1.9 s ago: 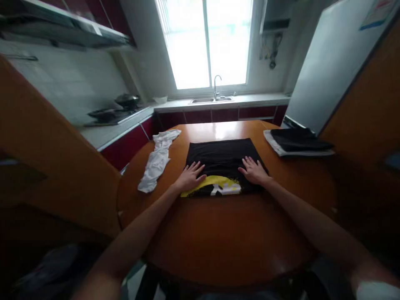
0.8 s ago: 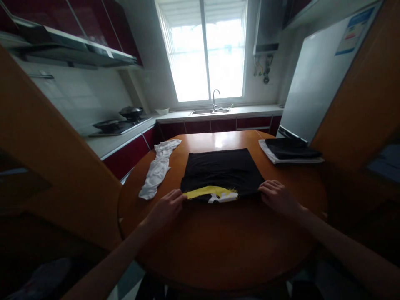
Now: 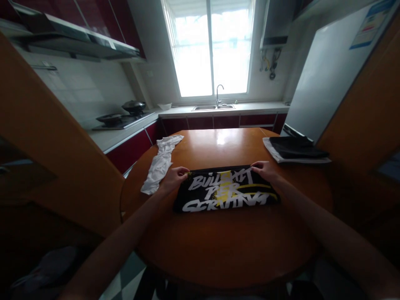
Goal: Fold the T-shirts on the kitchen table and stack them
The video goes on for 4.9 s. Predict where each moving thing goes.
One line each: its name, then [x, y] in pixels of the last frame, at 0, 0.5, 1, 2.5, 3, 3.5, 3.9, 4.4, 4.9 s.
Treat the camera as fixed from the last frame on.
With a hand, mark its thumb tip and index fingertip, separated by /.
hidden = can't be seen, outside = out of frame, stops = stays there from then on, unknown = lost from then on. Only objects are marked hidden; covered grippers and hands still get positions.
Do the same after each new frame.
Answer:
black T-shirt with white and yellow print: [226, 189] [223, 184] [225, 179] [225, 179] [225, 179] [226, 180] [216, 181] [212, 180] [217, 181]
left hand: [188, 174]/[189, 172] [189, 169]/[191, 168] [223, 186]/[222, 176] [224, 182]/[223, 172] [224, 181]/[223, 173] [229, 180]/[230, 177] [229, 169]/[230, 160] [226, 174]/[220, 158] [222, 172]/[225, 161]
right hand: [251, 167]/[250, 167] [248, 161]/[247, 160] [223, 185]/[223, 175] [228, 179]/[229, 170] [254, 166]/[261, 161] [257, 174]/[260, 174] [230, 170]/[230, 163] [240, 169]/[234, 166] [235, 168]/[228, 166]

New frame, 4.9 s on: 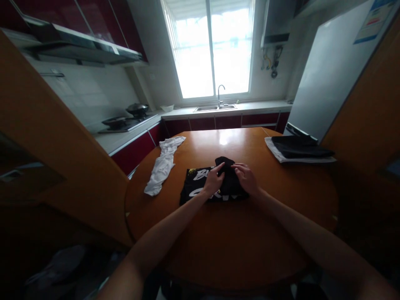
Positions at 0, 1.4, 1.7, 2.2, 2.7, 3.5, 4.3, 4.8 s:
black T-shirt with white and yellow print: [219, 182] [207, 181] [207, 181] [205, 184] [206, 182] [271, 136] [296, 142] [293, 145]
left hand: [224, 172]/[226, 162] [209, 185]/[210, 174] [203, 177]/[202, 169] [193, 173]/[187, 174] [194, 170]/[190, 165] [246, 132]/[243, 127] [280, 134]/[276, 131] [293, 140]/[288, 133]
right hand: [236, 168]/[230, 166] [215, 215]/[204, 198] [214, 217]/[205, 198] [229, 177]/[225, 177] [218, 174]/[222, 170] [284, 128]/[281, 129] [300, 134]/[304, 133] [293, 133]/[296, 131]

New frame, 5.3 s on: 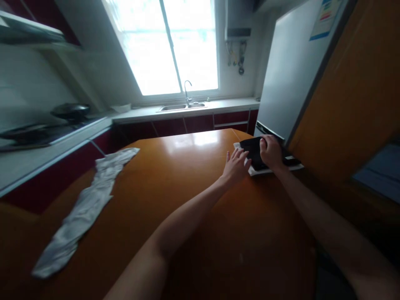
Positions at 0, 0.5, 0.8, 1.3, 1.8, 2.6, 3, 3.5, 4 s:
white T-shirt: [89, 204] [63, 214] [85, 221] [192, 247] [189, 296] [200, 285] [200, 295] [199, 285] [200, 285]
left hand: [250, 160]/[249, 152] [104, 208]/[100, 199] [140, 209]/[139, 200] [139, 201]/[137, 196] [163, 214]/[166, 203] [154, 199]/[157, 196] [169, 207]/[173, 198] [149, 201]/[148, 202] [156, 202]/[152, 207]
right hand: [262, 140]/[258, 135] [193, 198]/[190, 196] [198, 195]/[194, 193] [191, 205]/[191, 203] [175, 224]/[174, 199] [194, 201]/[195, 198] [194, 227]/[193, 228] [209, 192]/[205, 192] [207, 188]/[205, 186]

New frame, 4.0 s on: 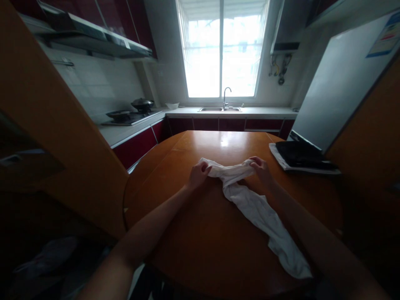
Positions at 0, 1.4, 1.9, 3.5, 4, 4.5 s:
white T-shirt: [252, 205] [253, 210] [253, 206] [226, 86] [223, 152] [222, 163]
left hand: [211, 167]/[208, 170] [228, 185]/[231, 168] [219, 180]/[220, 168] [180, 74]/[181, 77] unknown
right hand: [251, 164]/[248, 163] [231, 177]/[227, 162] [250, 156]/[250, 157] [276, 71]/[272, 67] [257, 163]/[251, 166] [265, 189]/[255, 183]

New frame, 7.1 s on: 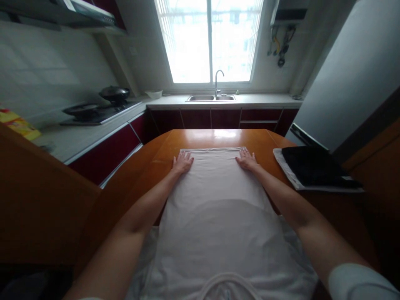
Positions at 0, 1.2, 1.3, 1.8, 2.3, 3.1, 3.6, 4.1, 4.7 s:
left hand: [194, 157]/[191, 152] [240, 249]/[252, 229] [240, 247]/[252, 228] [210, 174]/[216, 169] [196, 151]/[193, 146] [206, 184]/[205, 172] [214, 227]/[218, 206] [231, 222]/[232, 202] [232, 228]/[232, 207]
right hand: [236, 156]/[240, 150] [227, 153]/[221, 160] [226, 156]/[221, 162] [238, 149]/[236, 146] [237, 148]/[238, 145] [245, 182]/[244, 171] [256, 215]/[252, 197] [237, 213]/[235, 195] [237, 207]/[238, 192]

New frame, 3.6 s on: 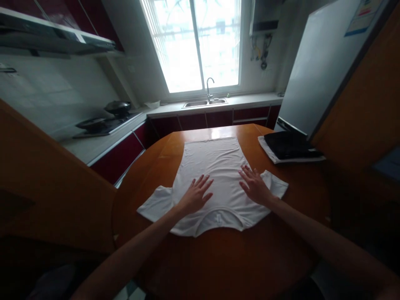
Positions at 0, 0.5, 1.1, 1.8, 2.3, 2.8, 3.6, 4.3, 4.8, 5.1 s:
left hand: [211, 194]/[213, 181] [223, 189]/[223, 177] [225, 194]/[224, 181] [148, 208]/[140, 209] [148, 201]/[143, 201] [171, 184]/[174, 181] [184, 185]/[183, 186] [180, 179]/[187, 173] [195, 188]/[194, 178] [196, 188]/[196, 177]
right hand: [241, 182]/[238, 171] [228, 184]/[226, 173] [229, 181]/[229, 172] [234, 180]/[234, 174] [234, 181]/[233, 174] [232, 185]/[229, 179] [197, 215]/[190, 210] [198, 212]/[190, 208] [199, 220]/[193, 212] [232, 186]/[227, 182]

